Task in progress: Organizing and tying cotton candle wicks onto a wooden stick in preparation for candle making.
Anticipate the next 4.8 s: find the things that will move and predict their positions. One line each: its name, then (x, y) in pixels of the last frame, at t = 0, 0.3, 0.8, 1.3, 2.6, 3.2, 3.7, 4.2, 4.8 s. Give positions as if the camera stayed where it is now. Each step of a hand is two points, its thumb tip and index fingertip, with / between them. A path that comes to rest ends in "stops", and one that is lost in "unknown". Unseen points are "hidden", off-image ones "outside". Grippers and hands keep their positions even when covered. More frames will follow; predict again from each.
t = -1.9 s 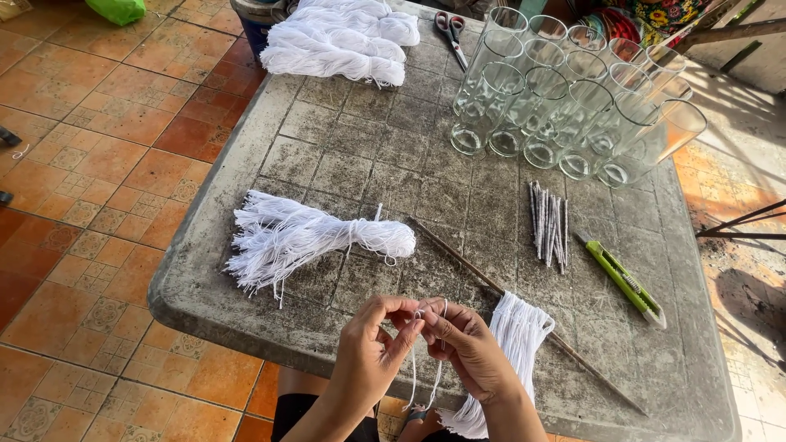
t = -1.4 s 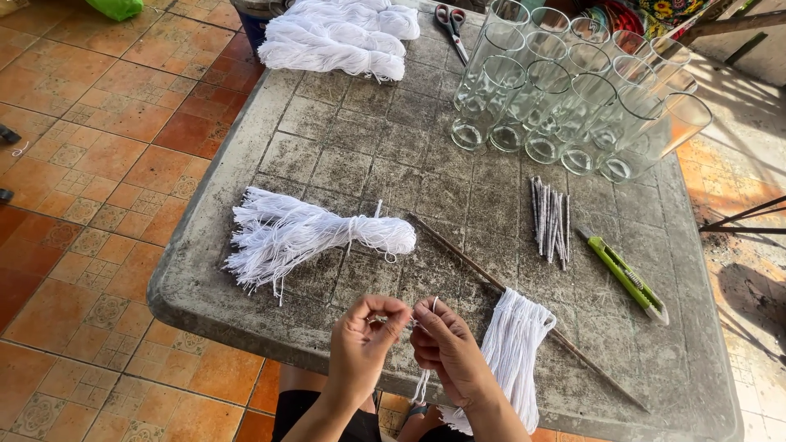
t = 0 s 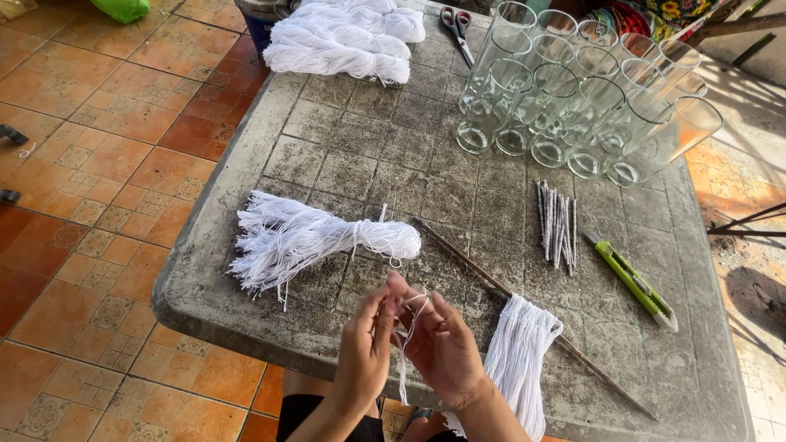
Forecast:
white cotton wick strands: (407, 338) (416, 326) (405, 342) (396, 328) (449, 359) (432, 358) (470, 354) (444, 360) (441, 352)
white cotton wick: hidden hidden hidden (392, 276) (373, 306) (393, 299) (415, 312) (397, 307) (389, 344)
left hand: (400, 313)/(404, 299) (409, 333)/(410, 323) (362, 273)/(369, 259) (363, 256)/(371, 252) (322, 308)/(320, 297) (369, 312)/(392, 301) (371, 312)/(373, 307) (383, 331)/(401, 329) (419, 328)/(420, 308)
right hand: (431, 299)/(395, 295) (455, 279)/(414, 262) (394, 273)/(400, 267) (412, 302)/(413, 303) (411, 307)/(417, 291) (390, 304)/(389, 303) (467, 309)/(481, 301) (406, 308)/(403, 296) (421, 335)/(422, 322)

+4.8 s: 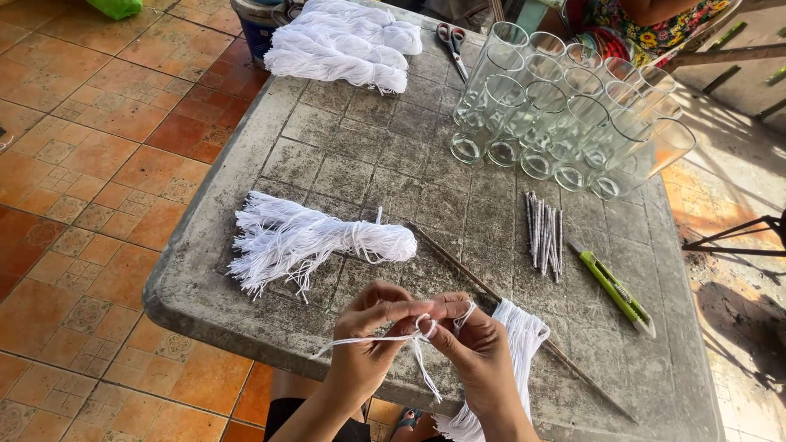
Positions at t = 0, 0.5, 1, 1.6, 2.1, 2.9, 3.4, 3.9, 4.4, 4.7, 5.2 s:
white cotton wick strands: (442, 346) (434, 349) stops
white cotton wick: (393, 338) (428, 321) (423, 328) (421, 329) (428, 325) (429, 328) (427, 328) (420, 331) stops
left hand: (421, 323)/(424, 303) (439, 327)/(427, 315) (420, 318)/(419, 308) (430, 334)/(419, 324) (431, 331)/(426, 328) (430, 332)/(432, 322) (426, 332)/(418, 324) (407, 318)/(404, 310) (408, 313)/(404, 305) (410, 315)/(406, 307) (402, 318)/(399, 307)
right hand: (424, 330)/(424, 317) (437, 316)/(435, 309) (442, 318)/(433, 313) (439, 320)/(430, 323) (441, 316)/(430, 320) (437, 325)/(428, 325) (439, 319)/(430, 325) (435, 324)/(432, 331) (432, 331)/(422, 325) (432, 331)/(428, 335) (434, 328)/(432, 336)

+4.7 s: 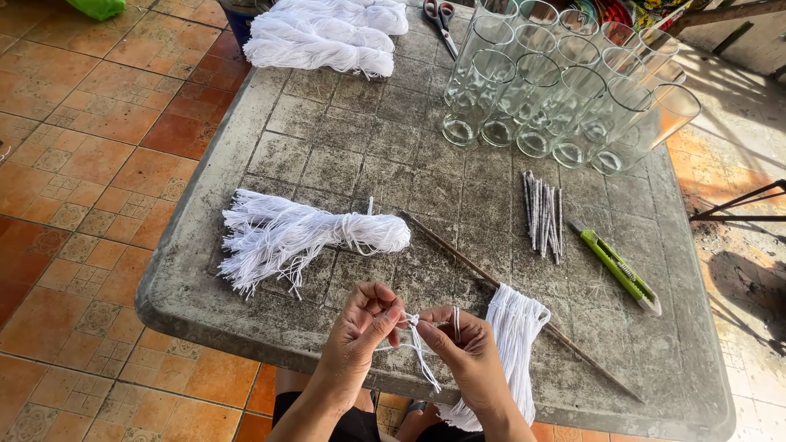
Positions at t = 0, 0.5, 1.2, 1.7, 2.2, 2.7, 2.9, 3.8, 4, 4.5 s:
white cotton wick strands: (420, 346) (420, 345) (429, 324) (395, 330) (412, 317) (403, 337) (397, 294) (376, 287) (366, 288) (406, 346)
white cotton wick: (409, 323) (407, 322) (408, 321) (390, 333) hidden hidden hidden hidden hidden hidden
white cotton wick: hidden hidden hidden hidden hidden hidden hidden (366, 252) (376, 265) (429, 327)
left hand: (396, 312)/(393, 303) (388, 315)/(385, 303) (403, 327)/(399, 321) (390, 304)/(386, 291) (393, 325)/(387, 320) (403, 342)/(401, 344) (354, 318)/(360, 337) (364, 271)/(364, 261) (350, 252)/(358, 250) (412, 293)/(439, 275)
right hand: (421, 326)/(418, 330) (424, 322)/(423, 330) (399, 334)/(401, 290) (405, 323)/(402, 324) (446, 292)/(406, 266) (410, 290)/(392, 275) (464, 263)/(450, 260) (373, 256)/(374, 263) (391, 299)/(404, 308) (429, 311)/(446, 338)

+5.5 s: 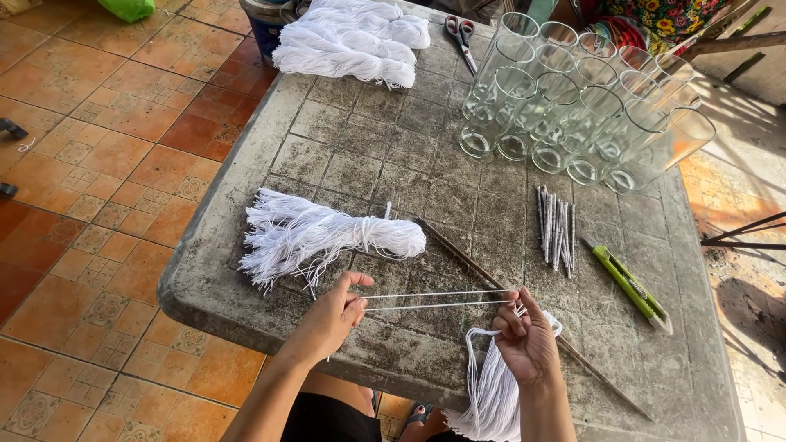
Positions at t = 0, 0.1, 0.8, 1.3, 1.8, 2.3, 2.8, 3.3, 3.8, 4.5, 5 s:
white cotton wick strands: (474, 350) (475, 348) (475, 349) (475, 348) (484, 343) (473, 325) (535, 329) (476, 342) (448, 365) (453, 356) (455, 355)
white cotton wick: (436, 300) (437, 298) (429, 315) (428, 314) (430, 313) (449, 320) (463, 306) (439, 316) (396, 379) (452, 325) (455, 323)
left hand: (363, 303)/(369, 284) (363, 300)/(368, 284) (335, 304)/(336, 293) (351, 317)/(346, 318) (354, 317)/(349, 317) (435, 338)/(435, 302) (403, 307)/(400, 300) (421, 339)/(425, 343) (440, 340)/(441, 333) (445, 319)/(440, 318) (449, 324)/(447, 327)
right hand: (521, 291)/(523, 296) (523, 291)/(523, 297) (537, 297)/(537, 299) (535, 296)/(535, 297) (507, 298)/(516, 291) (440, 336)/(451, 345) (529, 310)/(534, 303) (442, 321)/(440, 315) (451, 344)/(449, 334) (453, 329)/(459, 328) (462, 313)/(468, 330)

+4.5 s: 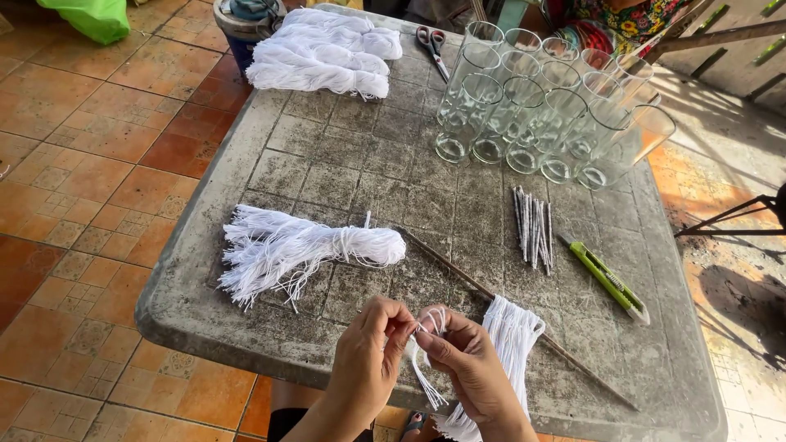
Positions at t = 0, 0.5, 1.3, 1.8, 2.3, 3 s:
white cotton wick strands: (421, 362) (425, 362) (423, 361) (418, 360) (409, 332) (394, 320)
white cotton wick: (418, 331) (423, 330) (407, 336) (396, 323) (405, 317) hidden
left hand: (410, 327)/(405, 326) (414, 331)/(413, 334) (383, 320)/(389, 330) (380, 328)/(373, 322) (403, 328)/(397, 328) (399, 349)/(391, 318)
right hand: (420, 336)/(426, 335) (430, 319)/(437, 335) (423, 328)/(419, 337) (398, 336)/(397, 335) (436, 299)/(408, 291) (422, 295)/(402, 306)

